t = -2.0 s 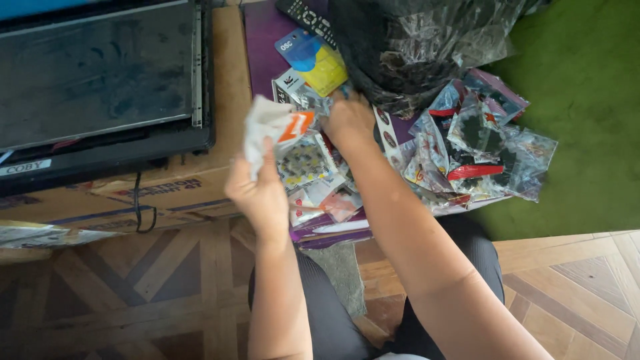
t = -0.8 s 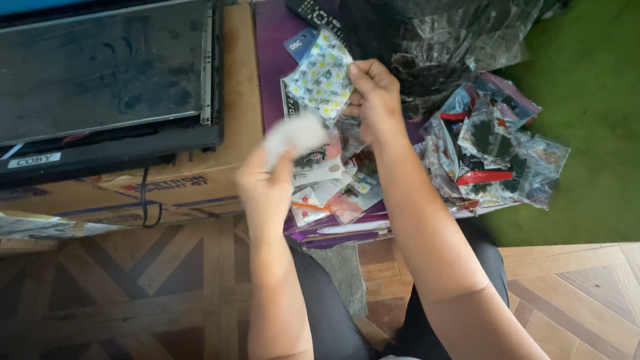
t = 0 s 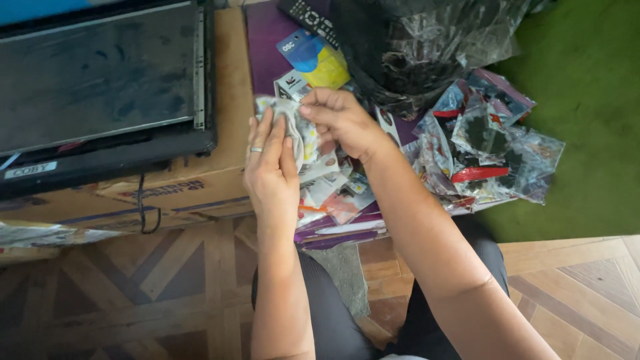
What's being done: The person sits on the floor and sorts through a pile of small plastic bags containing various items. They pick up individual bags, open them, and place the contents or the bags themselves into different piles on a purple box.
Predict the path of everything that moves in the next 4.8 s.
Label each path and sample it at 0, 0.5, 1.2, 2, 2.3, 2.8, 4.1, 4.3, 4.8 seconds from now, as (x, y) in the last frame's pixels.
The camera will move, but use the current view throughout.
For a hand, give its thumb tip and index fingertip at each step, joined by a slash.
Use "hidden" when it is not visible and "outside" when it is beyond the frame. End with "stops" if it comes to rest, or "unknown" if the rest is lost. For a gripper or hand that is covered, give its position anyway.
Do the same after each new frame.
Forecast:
white wiping cloth: (284, 125) (289, 141) (268, 113) (286, 159) (301, 158) (298, 157) (230, 127) (261, 121) (277, 152)
packet of yellow and grey pieces: (298, 125) (285, 128) (294, 139) (299, 139) (315, 157) stops
blue and white labelled packet: hidden hidden hidden hidden hidden (329, 95) (284, 146) (282, 128) (279, 138)
left hand: (292, 140)/(286, 116) (300, 141)/(298, 143) (262, 147)/(267, 126) (304, 158)/(291, 150) (331, 179)/(313, 161) (304, 174)/(308, 163) (230, 147)/(226, 136) (292, 154)/(269, 132) (282, 163)/(281, 153)
right hand: (305, 108)/(303, 108) (300, 115)/(300, 116) (304, 110)/(302, 106) (340, 124)/(341, 107) (334, 123)/(348, 102) (344, 96)/(349, 95) (295, 136)/(291, 119) (296, 114)/(302, 101) (323, 106)/(322, 101)

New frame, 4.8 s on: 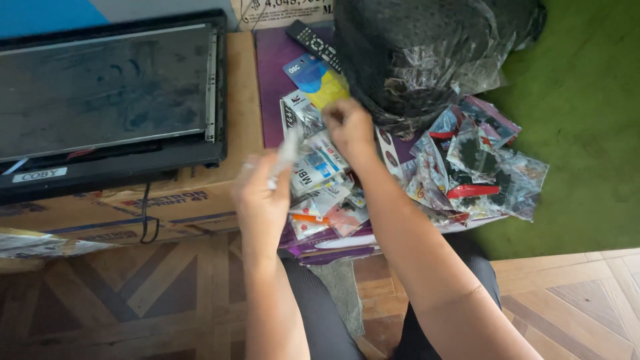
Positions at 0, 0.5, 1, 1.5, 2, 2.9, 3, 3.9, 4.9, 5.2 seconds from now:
white wiping cloth: (285, 158) (309, 173) (308, 172) (270, 120) (270, 131) (328, 169) (329, 164) (328, 160) (427, 151) (426, 158)
blue and white labelled packet: (294, 142) (320, 154) (320, 154) (320, 154) hidden hidden hidden hidden hidden hidden
orange-labelled packet with black part: hidden hidden (336, 96) (310, 117) (309, 150) (320, 130) stops
left hand: (288, 168)/(289, 159) (298, 193)/(306, 187) (303, 192)/(308, 179) (295, 146)/(282, 118) (277, 147)/(274, 125) (325, 182)/(324, 169) (337, 190)/(329, 171) (332, 201)/(328, 158) (423, 189)/(429, 169) (418, 178)/(428, 150)
right hand: (323, 119)/(323, 114) (321, 134)/(320, 127) (357, 74)/(352, 79) (331, 87)/(326, 88) (312, 106)/(308, 110) (344, 85)/(338, 85) (334, 97)/(334, 94) (428, 182)/(461, 142) (467, 175)/(436, 162) (454, 182)/(433, 168)

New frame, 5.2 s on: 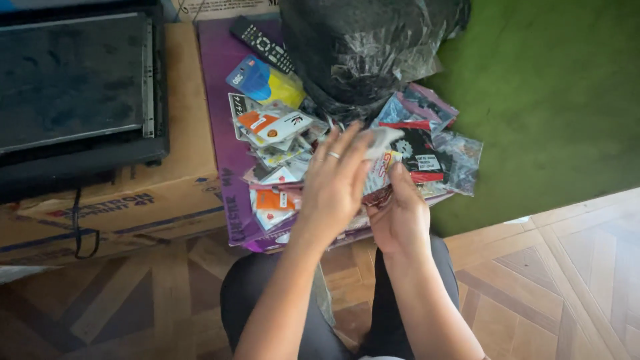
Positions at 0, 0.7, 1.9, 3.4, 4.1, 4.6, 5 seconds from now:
white wiping cloth: (374, 143) (302, 154) (362, 141) (399, 173) (354, 177) (295, 143) (301, 150)
white packet with red and yellow logo: (380, 172) (318, 176) hidden hidden hidden hidden hidden
red-edged black sprocket bag: (413, 152) (413, 152) (397, 189) (314, 168) stops
white printed sprocket packet: hidden hidden hidden (398, 154) (391, 174) hidden hidden
left hand: (369, 163)/(375, 135) (309, 167)/(306, 154) (354, 155)/(364, 146) (411, 189)/(418, 175) (365, 172)/(371, 153) (295, 154)/(300, 142) (307, 172)/(306, 157)
right hand: (404, 166)/(386, 154) (388, 193)/(422, 153) (449, 198)/(438, 199) (428, 189)/(421, 186) (417, 193)/(409, 191) (377, 197)/(399, 170) (374, 197)/(386, 170)

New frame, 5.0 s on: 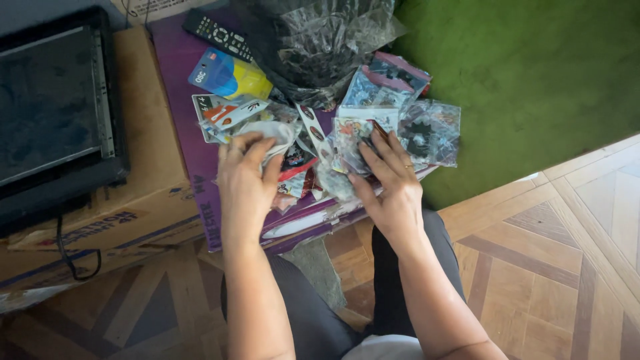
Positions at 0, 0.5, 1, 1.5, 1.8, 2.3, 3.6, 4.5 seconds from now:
white wiping cloth: (270, 138) (303, 116) (321, 117) (372, 145) (370, 137) (287, 163) (220, 149) (346, 152)
clear packet with red and white card: (352, 148) (354, 144) (357, 139) (393, 128) (372, 134) (315, 150) (249, 148) (249, 148)
clear packet with white KC header: hidden hidden hidden hidden hidden (380, 135) (211, 122) (206, 123)
printed packet with dark sprocket: hidden hidden hidden hidden hidden hidden (351, 157) (372, 157)
left hand: (281, 160)/(276, 144) (288, 139)/(297, 127) (309, 140)/(317, 126) (387, 170)/(399, 162) (373, 166)/(389, 154) (289, 154)/(293, 145) (211, 165)/(204, 145) (347, 162)/(349, 142)
right hand: (352, 175)/(360, 145) (342, 175)/(352, 154) (391, 155)/(392, 156) (435, 161)/(431, 165) (411, 164)/(407, 164) (368, 170)/(378, 158) (338, 195)/(354, 153) (388, 168)/(386, 159)

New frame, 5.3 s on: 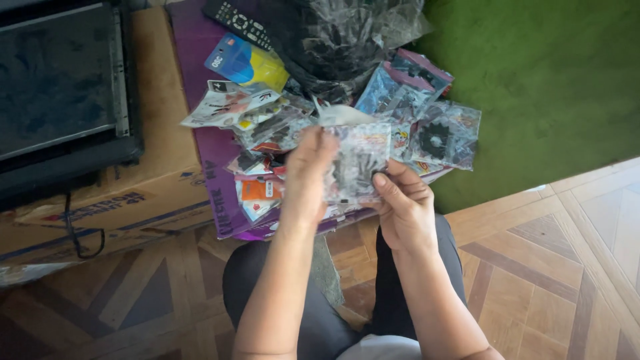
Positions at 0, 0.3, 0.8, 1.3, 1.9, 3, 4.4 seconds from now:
white wiping cloth: (340, 118) (307, 124) (259, 133) (285, 133) (418, 154) (337, 135) (287, 150)
printed packet with dark sprocket: (357, 163) (369, 150) (315, 144) (248, 137) stops
clear bag with silver sprocket: hidden hidden (353, 171) (357, 169) (384, 139) (361, 149) (272, 127)
left hand: (338, 137)/(342, 120) (379, 173)/(366, 162) (272, 144)/(262, 130) (275, 146)/(285, 130) (415, 175)/(423, 157) (348, 171)/(341, 153) (284, 176)/(289, 152)
right hand: (381, 177)/(383, 167) (391, 173)/(398, 165) (353, 199)/(365, 158) (369, 198)/(365, 173) (435, 167)/(420, 171) (386, 171)/(396, 159) (359, 195)/(349, 173)

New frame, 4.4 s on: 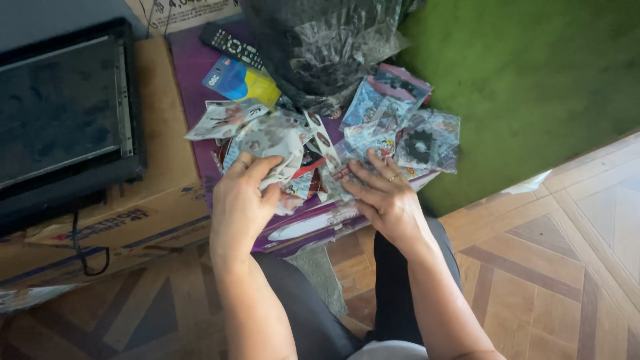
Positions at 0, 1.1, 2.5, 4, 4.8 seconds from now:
white wiping cloth: (282, 162) (336, 132) (248, 154) (323, 147) (346, 181)
clear bag with silver sprocket: (358, 165) (372, 161) (270, 141) (287, 134) (287, 134)
clear bluish parts packet: hidden hidden (369, 145) (243, 153) (243, 153)
left hand: (280, 186)/(284, 164) (332, 154)/(346, 143) (263, 183)/(261, 148) (328, 162)/(336, 148) (342, 192)/(358, 185)
right hand: (354, 202)/(342, 181) (395, 171)/(391, 159) (358, 162)/(387, 121) (344, 181)/(355, 152) (367, 157)/(363, 151)

